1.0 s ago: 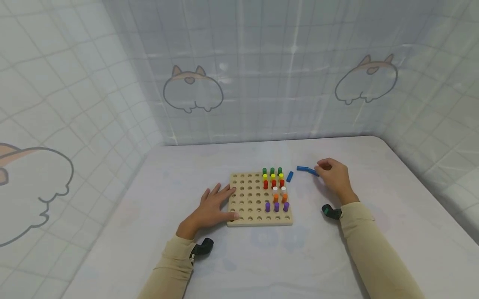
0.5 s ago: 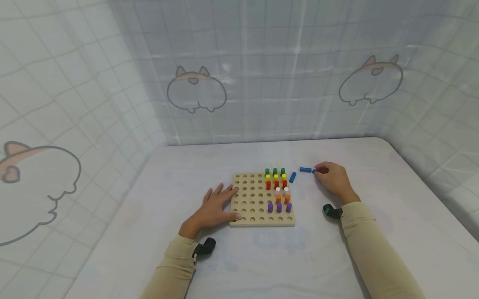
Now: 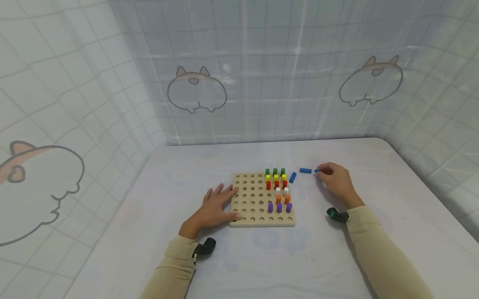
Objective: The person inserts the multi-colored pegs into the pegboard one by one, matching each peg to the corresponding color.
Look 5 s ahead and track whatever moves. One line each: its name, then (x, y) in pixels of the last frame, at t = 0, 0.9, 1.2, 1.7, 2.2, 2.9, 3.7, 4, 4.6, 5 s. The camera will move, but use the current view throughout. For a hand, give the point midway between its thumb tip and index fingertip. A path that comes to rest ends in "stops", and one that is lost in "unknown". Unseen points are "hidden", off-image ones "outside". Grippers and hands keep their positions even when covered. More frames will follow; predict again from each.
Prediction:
blue peg: (318, 171) (302, 189) (298, 197) (294, 210) (291, 214) stops
right hand: (313, 172) (296, 185) (292, 196) (287, 210) (284, 215) (283, 214) (284, 215) (286, 211) (302, 179) (309, 166)

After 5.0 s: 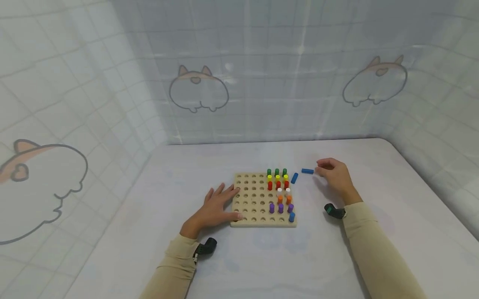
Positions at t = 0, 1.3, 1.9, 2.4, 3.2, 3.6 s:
blue peg: (308, 171) (309, 170) (306, 174) (304, 180) (296, 197) (291, 204)
right hand: (311, 167) (307, 171) (304, 176) (298, 180) (290, 198) (285, 204)

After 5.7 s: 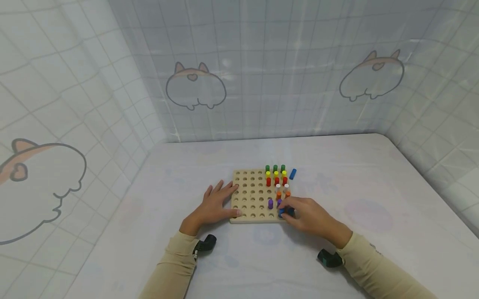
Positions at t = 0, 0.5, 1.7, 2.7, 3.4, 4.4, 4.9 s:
blue peg: (293, 174) (293, 174) (291, 175) (296, 177) (299, 176) (287, 190) (279, 201)
right hand: (274, 217) (278, 204) (287, 169) (287, 171) (292, 170) (280, 186) (272, 199)

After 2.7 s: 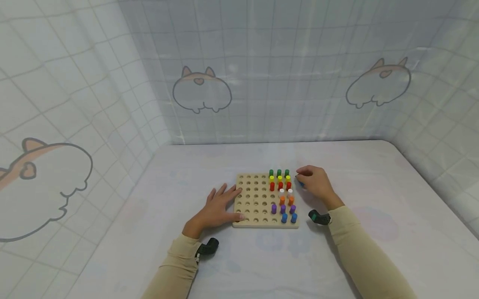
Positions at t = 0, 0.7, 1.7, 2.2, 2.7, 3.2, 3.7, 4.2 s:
blue peg: (300, 182) (303, 181) (291, 195) (283, 206) (279, 212) (276, 213) (275, 217) (275, 218)
right hand: (291, 176) (297, 175) (284, 191) (276, 203) (271, 212) (269, 214) (268, 219) (267, 220)

